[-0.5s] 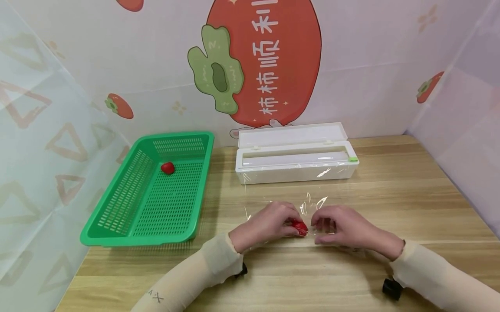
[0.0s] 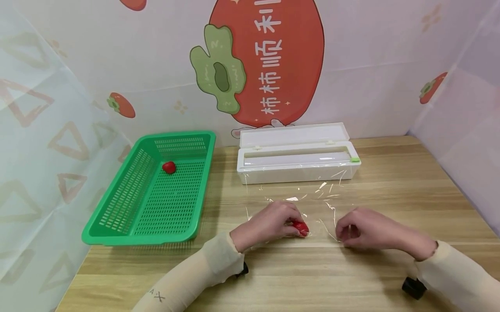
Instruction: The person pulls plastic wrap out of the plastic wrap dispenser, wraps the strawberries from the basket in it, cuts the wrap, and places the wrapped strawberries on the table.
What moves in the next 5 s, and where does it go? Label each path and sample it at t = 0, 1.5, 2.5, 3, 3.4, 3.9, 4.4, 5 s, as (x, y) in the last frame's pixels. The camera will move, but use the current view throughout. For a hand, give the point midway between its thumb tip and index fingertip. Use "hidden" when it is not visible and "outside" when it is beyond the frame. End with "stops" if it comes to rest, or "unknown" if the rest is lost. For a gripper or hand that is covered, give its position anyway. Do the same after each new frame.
red strawberry: (301, 228) (300, 224) (299, 226) (302, 225) (302, 222) (299, 224) (298, 221) (298, 215)
left hand: (300, 233) (298, 227) (243, 225) (294, 231) (296, 227) (293, 222) (294, 221) (293, 217)
right hand: (340, 244) (296, 229) (297, 227) (296, 226) (297, 225) (300, 217) (299, 224) (296, 219)

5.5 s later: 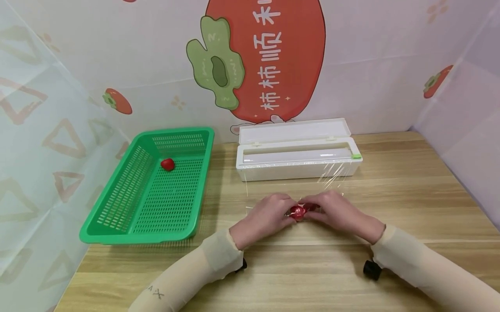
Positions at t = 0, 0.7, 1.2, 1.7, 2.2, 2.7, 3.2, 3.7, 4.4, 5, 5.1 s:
red strawberry: (298, 212) (298, 209) (298, 207) (297, 203) (296, 201) (297, 197) (296, 195) (296, 194) stops
left hand: (294, 217) (293, 212) (292, 208) (291, 206) (293, 203) (292, 199) (290, 199) (290, 197) stops
right hand: (297, 213) (299, 206) (294, 211) (294, 206) (295, 203) (297, 200) (295, 198) (298, 195) (307, 196) (298, 194) (297, 194)

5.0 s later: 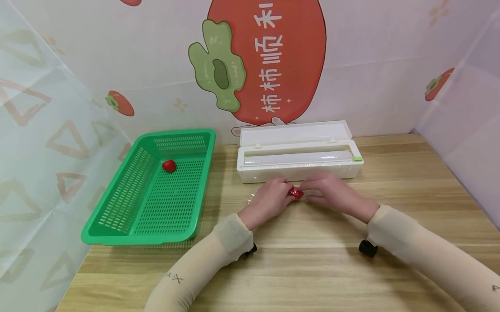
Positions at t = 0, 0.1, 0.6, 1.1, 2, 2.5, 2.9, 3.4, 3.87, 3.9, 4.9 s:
left hand: (290, 196) (290, 196) (292, 195) (291, 194) (292, 194) (291, 194) (291, 193) (292, 192) (305, 179) (308, 177) (356, 158)
right hand: (299, 196) (298, 196) (299, 194) (324, 192) (348, 197) (353, 176) (354, 171) stops

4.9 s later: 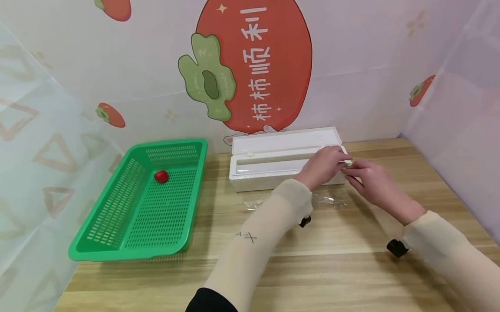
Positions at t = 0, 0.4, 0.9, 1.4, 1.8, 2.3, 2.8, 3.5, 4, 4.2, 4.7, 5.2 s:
left hand: (345, 163) (347, 167) (339, 170) (334, 168) (310, 168) (285, 173) (256, 174) (227, 172) (228, 171) (230, 173) (235, 173) (273, 190)

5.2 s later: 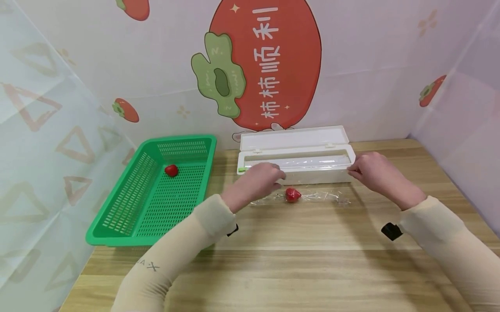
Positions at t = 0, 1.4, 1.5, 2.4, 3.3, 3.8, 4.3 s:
red strawberry: (293, 195) (295, 192) (296, 193) (299, 201) (296, 212) (294, 221) (293, 223)
clear plastic wrap sheet: (301, 194) (304, 192) (304, 192) (306, 199) (303, 207) (302, 215) (298, 216)
left hand: (279, 186) (294, 193) (294, 194) (298, 204) (294, 216) (294, 225) (292, 225)
right hand: (346, 173) (346, 173) (346, 173) (347, 172) (347, 172) (334, 181) (303, 220)

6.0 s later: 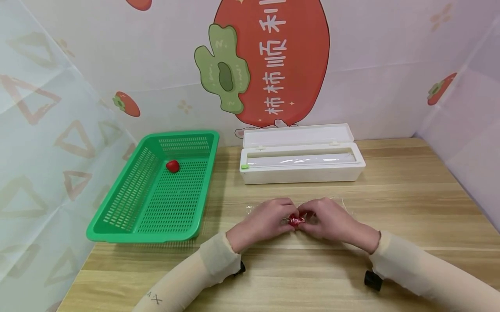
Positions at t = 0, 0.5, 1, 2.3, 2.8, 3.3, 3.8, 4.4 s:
red strawberry: (296, 220) (294, 218) (295, 216) (295, 212) (296, 209) (297, 201) stops
clear plastic wrap sheet: (298, 216) (296, 216) (296, 214) (296, 211) (296, 208) (296, 200) stops
left hand: (294, 226) (294, 221) (291, 219) (290, 214) (290, 210) (290, 201) stops
right hand: (293, 223) (295, 216) (294, 220) (292, 216) (290, 214) (292, 204) stops

